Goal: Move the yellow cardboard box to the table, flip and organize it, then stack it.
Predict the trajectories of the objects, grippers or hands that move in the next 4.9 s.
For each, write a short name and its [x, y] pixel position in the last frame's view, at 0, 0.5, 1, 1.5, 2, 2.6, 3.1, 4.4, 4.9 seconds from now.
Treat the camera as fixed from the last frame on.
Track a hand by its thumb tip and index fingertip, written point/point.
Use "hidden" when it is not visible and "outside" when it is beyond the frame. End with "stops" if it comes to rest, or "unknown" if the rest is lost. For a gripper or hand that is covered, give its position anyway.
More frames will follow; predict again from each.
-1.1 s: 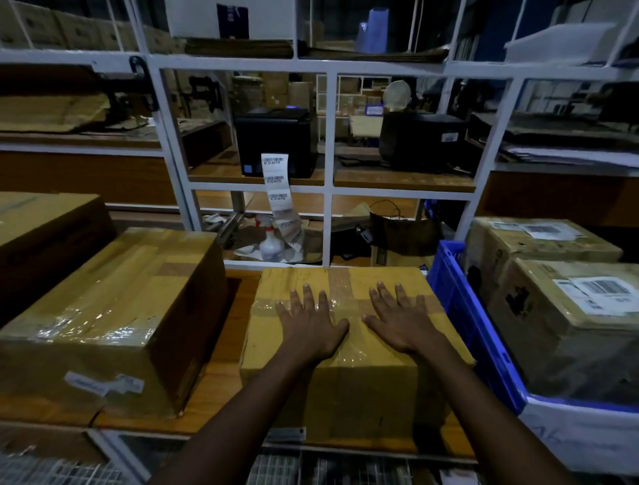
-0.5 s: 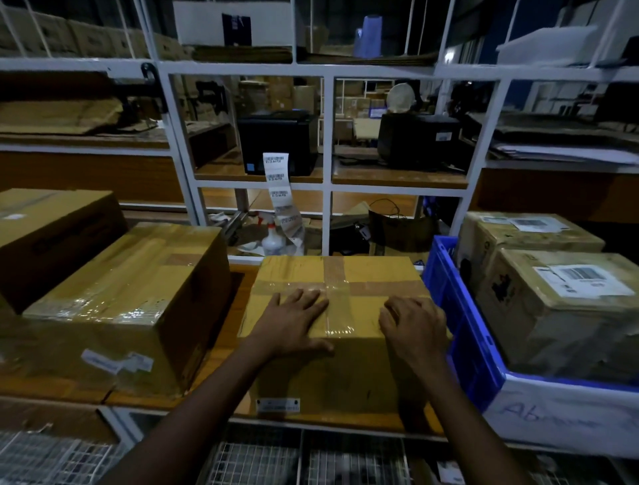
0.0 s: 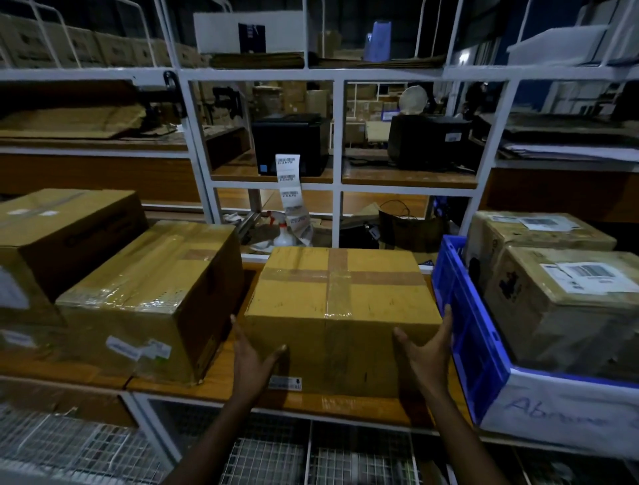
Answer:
yellow taped cardboard box: [339, 318] [326, 318] [326, 321] [327, 301] [327, 309] [328, 317] [328, 315] [314, 324] [299, 319]
left hand: [293, 344]/[235, 311] [270, 292]/[254, 275] [268, 327]/[216, 304] [297, 285]/[277, 256] [299, 289]/[297, 265] [316, 289]/[309, 264] [327, 274]/[323, 253] [278, 283]/[262, 267] [265, 350]/[240, 305]
right hand: [391, 323]/[444, 307] [392, 291]/[410, 276] [373, 324]/[420, 313] [353, 283]/[378, 258] [333, 301]/[364, 282] [333, 292]/[354, 271] [337, 275]/[368, 263] [358, 312]/[362, 267] [332, 333]/[358, 300]

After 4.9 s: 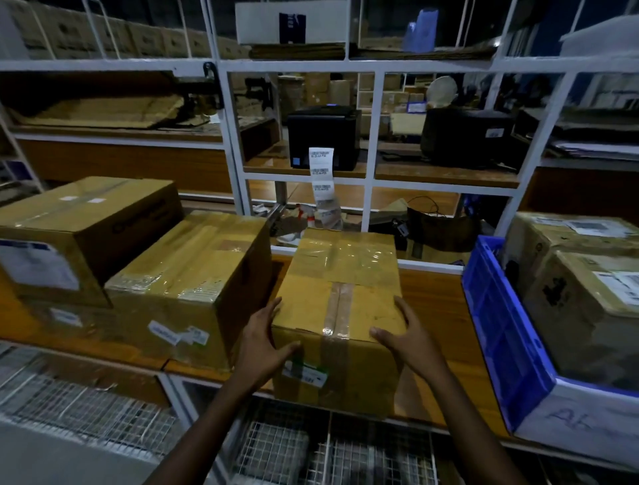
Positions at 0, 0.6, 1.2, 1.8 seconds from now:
yellow taped cardboard box: [337, 315] [321, 278] [180, 188] [144, 208]
left hand: [304, 344]/[279, 298] [295, 275]/[271, 227] [142, 181]/[110, 123] [121, 214]/[81, 160]
right hand: [370, 331]/[396, 299] [353, 272]/[388, 240] [209, 176]/[234, 132] [180, 224]/[178, 174]

